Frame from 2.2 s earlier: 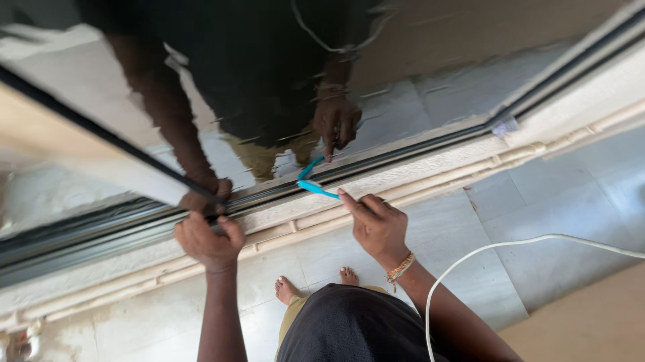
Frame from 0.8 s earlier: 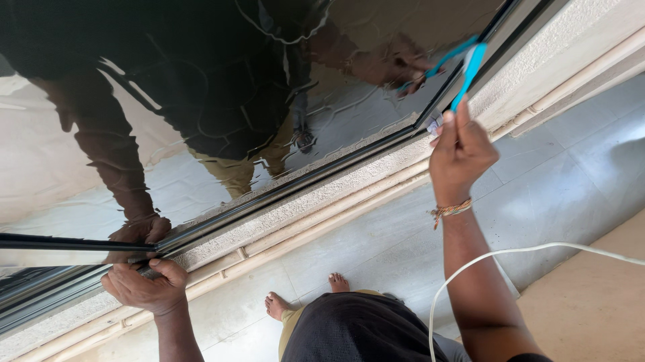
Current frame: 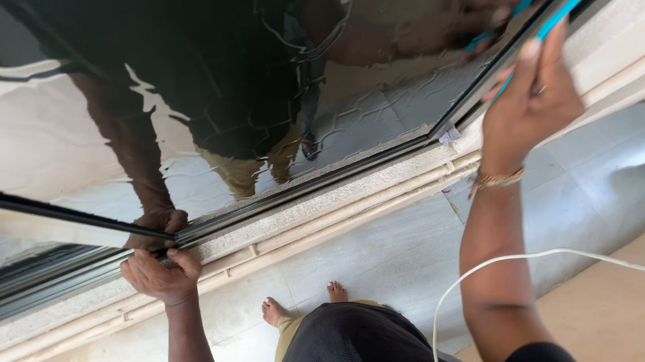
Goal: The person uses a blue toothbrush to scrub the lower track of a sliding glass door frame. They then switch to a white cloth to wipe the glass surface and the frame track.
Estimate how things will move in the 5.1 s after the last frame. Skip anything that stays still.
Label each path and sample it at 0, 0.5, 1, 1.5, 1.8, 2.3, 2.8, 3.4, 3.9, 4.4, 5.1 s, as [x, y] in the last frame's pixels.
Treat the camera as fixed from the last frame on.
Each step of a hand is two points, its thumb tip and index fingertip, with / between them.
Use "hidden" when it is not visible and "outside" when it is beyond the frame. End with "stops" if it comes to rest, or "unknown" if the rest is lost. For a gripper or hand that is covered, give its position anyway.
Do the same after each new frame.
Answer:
blue toothbrush: [547, 28] [434, 135] [421, 143] [371, 163] [353, 171] [393, 167] [400, 170] [408, 172] [436, 147] [449, 102] [441, 123]
left hand: [167, 249]/[143, 244] [169, 253]/[138, 256] [171, 247]/[157, 245] [173, 246]/[163, 245] [176, 246]/[158, 236] [176, 236]/[160, 241] [170, 227]/[157, 232] [164, 233]/[151, 236] [160, 234]/[148, 240] [163, 237]/[151, 246] [164, 238]/[154, 247]
right hand: [536, 48]/[555, 19] [419, 152]/[426, 138] [409, 162]/[418, 147] [367, 181]/[370, 167] [357, 185]/[361, 170] [385, 181]/[378, 175] [392, 181]/[388, 173] [398, 179]/[395, 175] [427, 159]/[430, 151] [429, 124]/[426, 113] [417, 144]/[410, 137]

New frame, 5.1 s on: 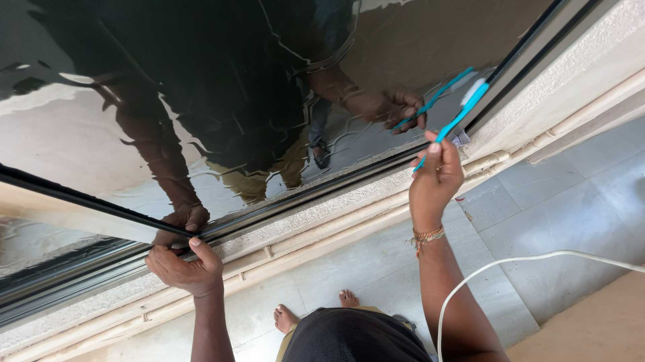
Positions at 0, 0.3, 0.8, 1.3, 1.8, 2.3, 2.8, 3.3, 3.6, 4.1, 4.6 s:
blue toothbrush: [451, 126] [313, 192] [355, 171] [393, 167] [423, 149] [267, 196] [249, 210] [303, 200] [381, 155] [276, 207] [253, 221]
left hand: [190, 237]/[179, 247] [190, 238]/[178, 246] [190, 236]/[179, 246] [185, 239]/[174, 248] [186, 236]/[175, 245] [182, 233]/[164, 232] [192, 236]/[167, 238] [191, 238]/[172, 245] stops
right hand: [429, 147]/[422, 140] [330, 197]/[327, 195] [358, 188]/[355, 179] [388, 180]/[384, 171] [403, 168]/[402, 160] [286, 200]/[290, 199] [267, 219]/[272, 212] [313, 212]/[316, 205] [370, 179]/[374, 174] [293, 218]/[294, 211] [276, 231]/[275, 221]

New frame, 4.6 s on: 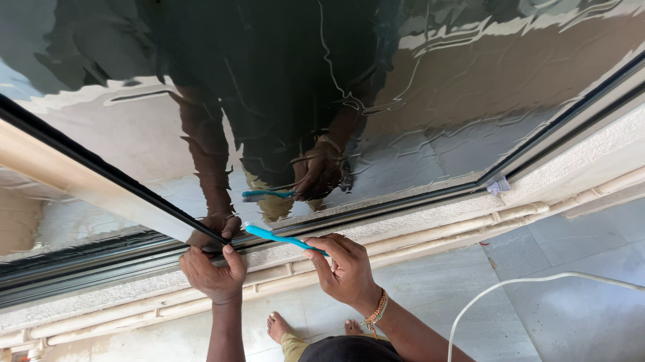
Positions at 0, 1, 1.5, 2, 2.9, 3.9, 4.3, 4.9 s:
blue toothbrush: [287, 239] [244, 244] [238, 240] [243, 248] [249, 250] [260, 246] [260, 247] [265, 246]
left hand: [225, 243]/[206, 246] [220, 245]/[196, 237] [221, 246]/[196, 235] [222, 246]/[196, 235] [221, 249]/[198, 238] [221, 246]/[195, 235] [219, 246]/[196, 235] [220, 245]/[199, 238]
right hand: [307, 253]/[308, 243] [274, 252]/[271, 243] [266, 249]/[264, 240] [265, 261]/[265, 251] [269, 263]/[270, 254] [276, 262]/[277, 251] [276, 261]/[276, 251] [282, 262]/[283, 251]

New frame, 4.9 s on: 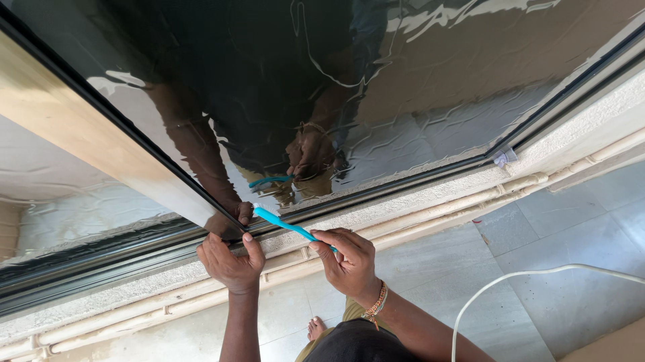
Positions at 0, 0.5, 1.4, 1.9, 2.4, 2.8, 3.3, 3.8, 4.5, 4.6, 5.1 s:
blue toothbrush: [295, 228] [286, 229] [217, 141] [289, 119] [224, 236] [272, 100] [345, 80] [271, 130] [266, 155] [297, 134] [632, 59]
left hand: [244, 232]/[221, 228] [244, 231]/[220, 227] [248, 237]/[218, 228] [248, 237]/[219, 227] [250, 238]/[221, 230] [250, 238]/[222, 228] [251, 238]/[223, 228] [251, 236]/[223, 225] [249, 226]/[222, 230] [248, 226]/[223, 231] [234, 234]/[216, 245]
right hand: [313, 243]/[314, 232] [306, 242]/[305, 230] [257, 181]/[260, 171] [305, 169]/[313, 156] [261, 239]/[255, 230] [277, 136]/[283, 117] [351, 124]/[357, 110] [310, 163]/[314, 154] [300, 181]/[306, 177] [328, 163]/[334, 158] [612, 76]/[609, 90]

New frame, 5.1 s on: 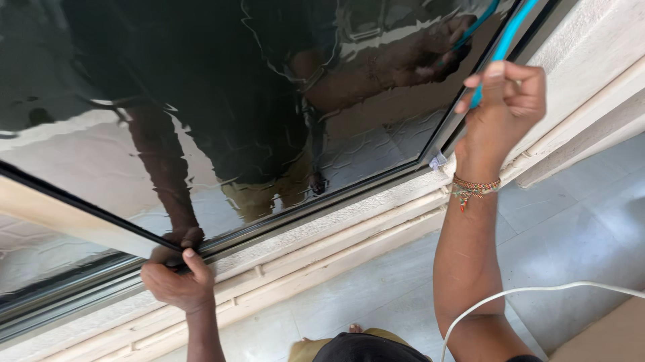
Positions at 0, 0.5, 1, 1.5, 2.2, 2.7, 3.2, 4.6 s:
blue toothbrush: [507, 40] [331, 102] [468, 96] [546, 31] [368, 58] [345, 106] [386, 121] [530, 24]
left hand: [187, 247]/[173, 259] [179, 253]/[165, 265] [174, 253]/[161, 259] [176, 255]/[162, 262] [179, 252]/[168, 269] [180, 252]/[166, 266] [178, 251]/[166, 270] [173, 254]/[163, 272]
right hand: [494, 58]/[497, 71] [377, 131]/[378, 130] [456, 123]/[460, 130] [571, 5]/[566, 36] [380, 94]/[382, 99] [353, 142]/[355, 144] [384, 142]/[385, 145] [514, 52]/[512, 70]

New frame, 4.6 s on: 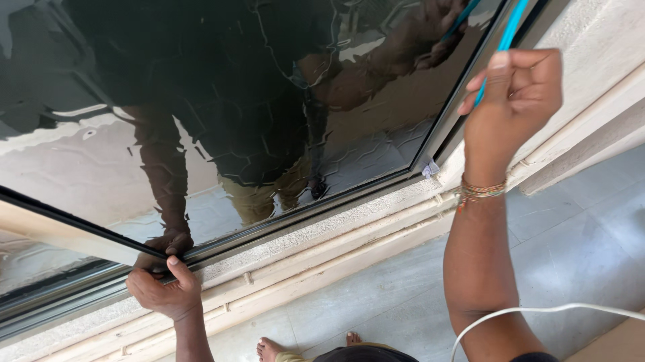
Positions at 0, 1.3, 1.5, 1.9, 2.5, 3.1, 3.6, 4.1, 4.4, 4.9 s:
blue toothbrush: [510, 32] [412, 194] [411, 183] [423, 132] [439, 99] [434, 128] [487, 79] [424, 111] [449, 119] [348, 168]
right hand: [496, 59]/[494, 76] [407, 209]/[399, 209] [405, 197]/[397, 198] [412, 157]/[404, 157] [425, 129]/[415, 131] [418, 154]/[419, 157] [478, 100]/[467, 105] [416, 143]/[410, 145] [433, 146]/[427, 150] [357, 194]/[357, 193]

